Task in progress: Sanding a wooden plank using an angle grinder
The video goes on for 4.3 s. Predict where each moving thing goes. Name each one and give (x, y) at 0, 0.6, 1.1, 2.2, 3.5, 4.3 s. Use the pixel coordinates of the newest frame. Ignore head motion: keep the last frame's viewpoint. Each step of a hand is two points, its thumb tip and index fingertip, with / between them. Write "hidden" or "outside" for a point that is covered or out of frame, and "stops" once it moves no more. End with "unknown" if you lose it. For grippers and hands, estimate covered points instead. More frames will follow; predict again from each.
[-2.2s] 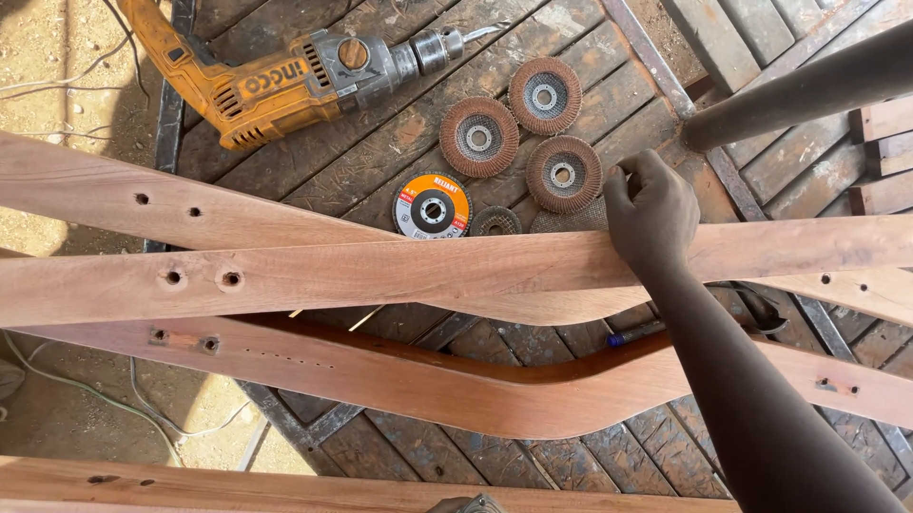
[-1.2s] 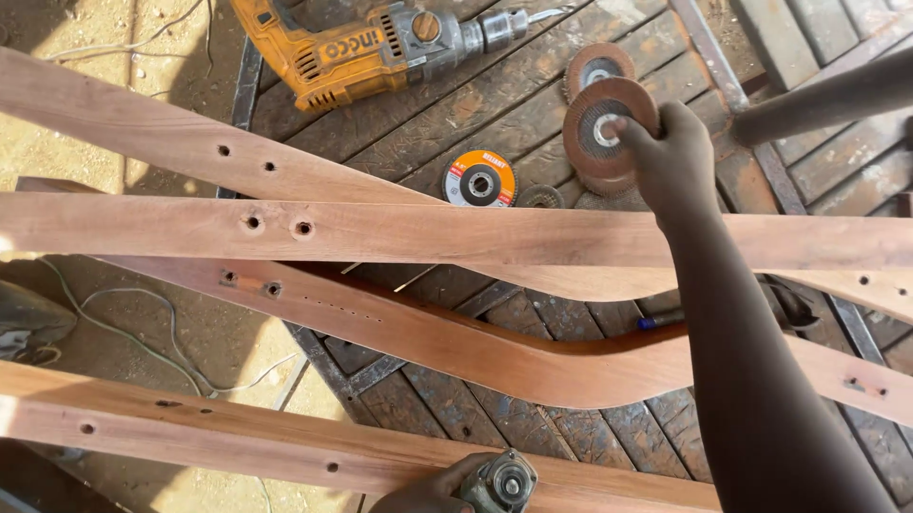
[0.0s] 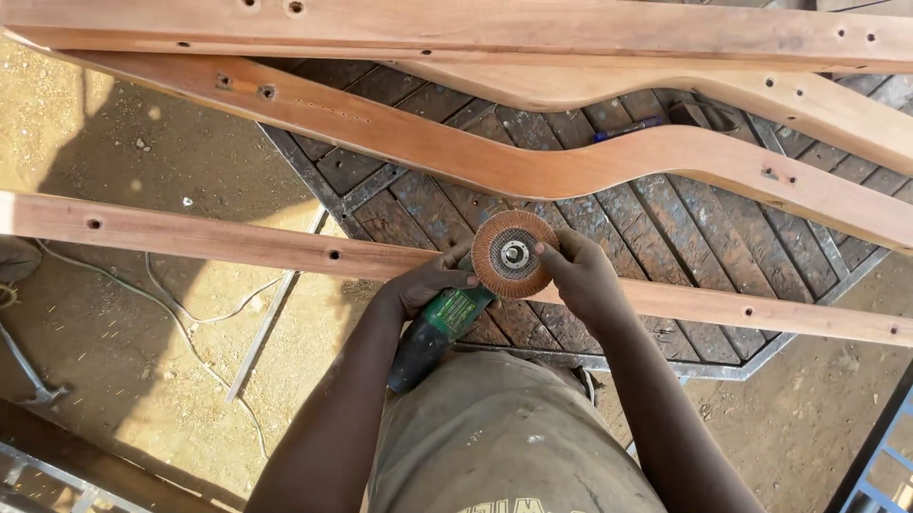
small metal lock nut: hidden hidden (551, 253) (510, 259) stops
right hand: (540, 242)/(537, 243) (534, 242)/(536, 239) (557, 254)/(551, 219) (514, 272)/(517, 261) (517, 269)/(512, 245) (522, 267)/(527, 241)

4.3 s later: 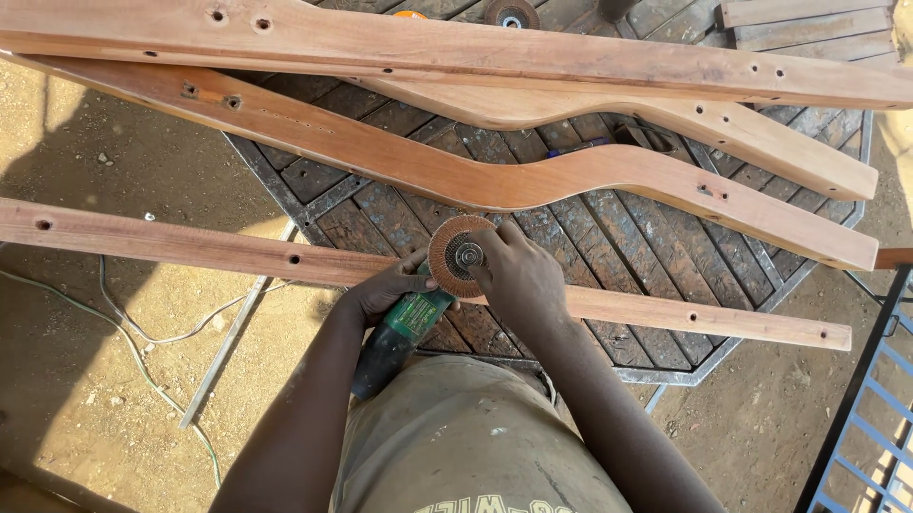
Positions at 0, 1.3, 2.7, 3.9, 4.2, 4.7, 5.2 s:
brown flap sanding disc: (462, 256) (459, 251) (568, 310) (728, 322) (732, 338) (630, 306) (519, 274)
green angle grinder: (409, 321) (412, 323) (512, 382) (693, 405) (707, 413) (626, 385) (521, 357)
narrow straight wooden plank with holes: (414, 276) (414, 276) (414, 276) (414, 276) (414, 276) (414, 276) (479, 289)
small metal lock nut: (468, 256) (465, 259) hidden (727, 320) (729, 338) hidden hidden
left hand: (439, 284)/(452, 251) (441, 284)/(451, 253) (572, 350)/(575, 302) outside/(672, 437) outside/(699, 435) (552, 463)/(536, 404) (256, 277)/(257, 237)
right hand: (473, 264)/(478, 240) (466, 285)/(462, 247) (556, 324)/(562, 275) (717, 397)/(668, 376) (731, 404)/(682, 386) (627, 375)/(603, 371) (513, 359)/(503, 353)

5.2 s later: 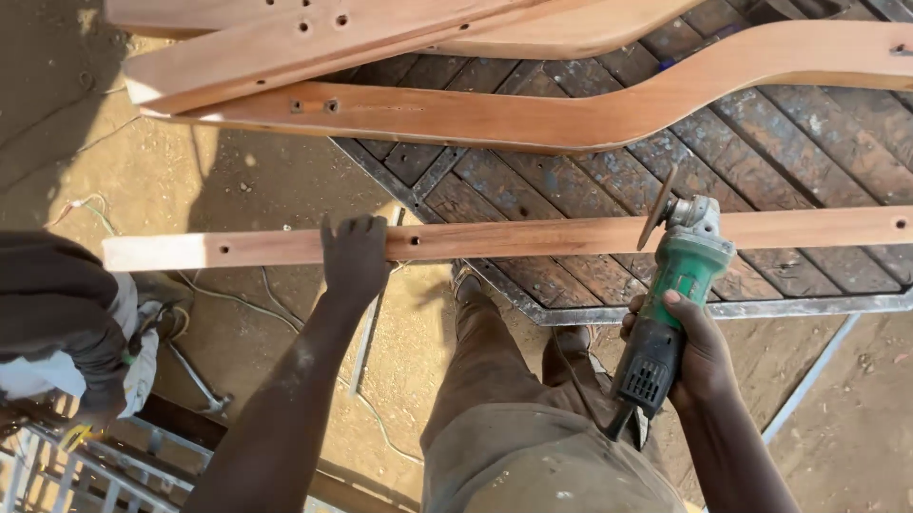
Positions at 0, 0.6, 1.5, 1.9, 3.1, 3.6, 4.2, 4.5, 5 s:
brown flap sanding disc: (658, 208) (693, 251) (402, 331) (271, 332) (186, 310) (207, 321) (270, 319) (403, 306) (246, 329)
green angle grinder: (673, 299) (706, 363) (436, 404) (302, 393) (220, 365) (241, 375) (297, 380) (415, 366) (277, 386)
narrow straight wooden plank with holes: (599, 235) (676, 262) (627, 287) (574, 301) (476, 305) (488, 305) (494, 305) (472, 311) (531, 295)
left hand: (389, 259)/(382, 223) (505, 300)/(494, 267) (236, 297)/(244, 293) (216, 311)/(235, 311) (166, 306)/(240, 296) (198, 299)/(261, 290) (188, 302)/(255, 294) (176, 305)/(246, 299) (166, 304)/(240, 296)
right hand: (665, 302)/(651, 298) (698, 371)/(684, 345) (404, 414)/(439, 404) (277, 428)/(322, 388) (203, 395)/(245, 357) (229, 405)/(263, 368) (275, 410)/(315, 375) (388, 379)/(431, 382) (259, 415)/(301, 380)

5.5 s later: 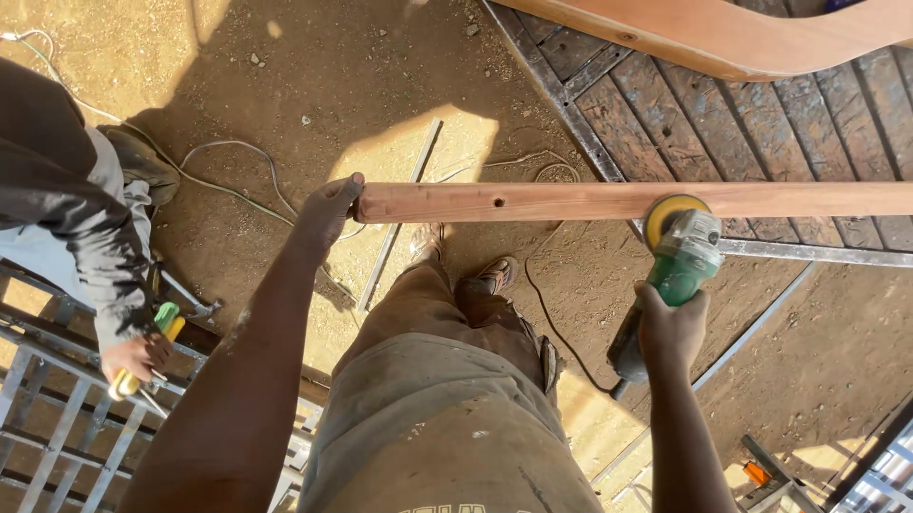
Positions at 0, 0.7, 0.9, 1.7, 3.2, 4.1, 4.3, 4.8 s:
brown flap sanding disc: (676, 224) (646, 186) (784, 186) (796, 191) (808, 213) (849, 199) (752, 189) outside
green angle grinder: (671, 282) (659, 249) (785, 245) (800, 251) (807, 268) (840, 254) (758, 244) outside
narrow straight wooden plank with holes: (827, 200) (873, 207) (895, 208) (857, 205) (839, 204) (843, 202) (838, 200) (831, 195)
left hand: (358, 175)/(365, 193) (361, 176)/(366, 191) (491, 197)/(460, 173) (570, 225)/(562, 182) (567, 225)/(558, 183) (564, 225)/(556, 182) (568, 223)/(558, 182) (547, 206)/(555, 181)
right hand: (636, 289)/(677, 296) (627, 272)/(665, 260) (746, 258)/(788, 254) (771, 272)/(811, 250) (785, 291)/(814, 272) (814, 270)/(845, 258) (751, 271)/(772, 242) (912, 248)/outside

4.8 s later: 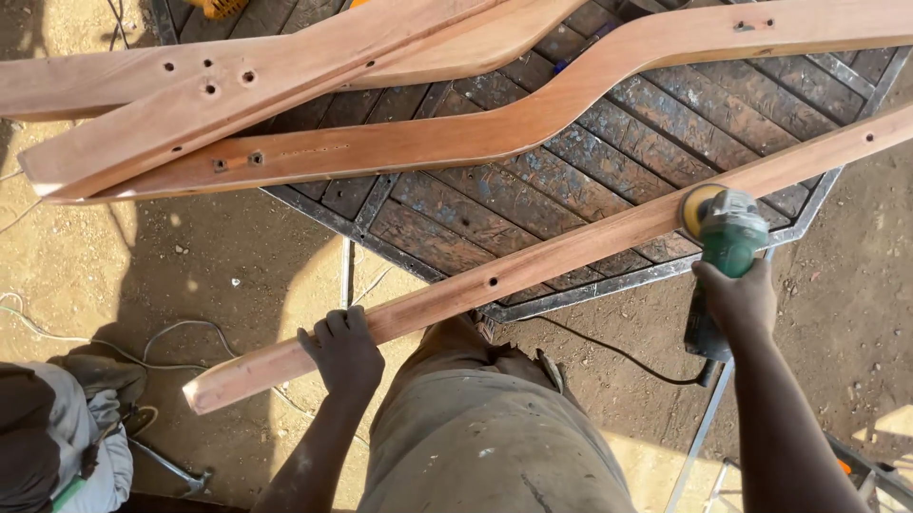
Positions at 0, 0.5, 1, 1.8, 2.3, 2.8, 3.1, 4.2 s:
brown flap sanding disc: (706, 211) (536, 244) (774, 190) (775, 189) outside (838, 178) outside (902, 111)
green angle grinder: (725, 261) (567, 288) (806, 238) (805, 223) outside (872, 221) outside outside
narrow straight wooden plank with holes: (613, 235) (642, 223) (635, 225) (655, 220) (682, 211) (550, 264) (557, 265) (594, 251)
left hand: (358, 338)/(353, 316) (361, 346)/(351, 322) (526, 278)/(499, 258) (600, 250)/(587, 230) (657, 229)/(647, 207) (531, 289)/(524, 258) (594, 269)/(573, 235) (680, 218)/(670, 194)
right hand: (697, 265)/(736, 270) (564, 321)/(585, 281) (788, 259)/(817, 241) (804, 257)/(821, 222) (895, 196)/outside (857, 251)/(882, 224) outside (901, 183)/outside

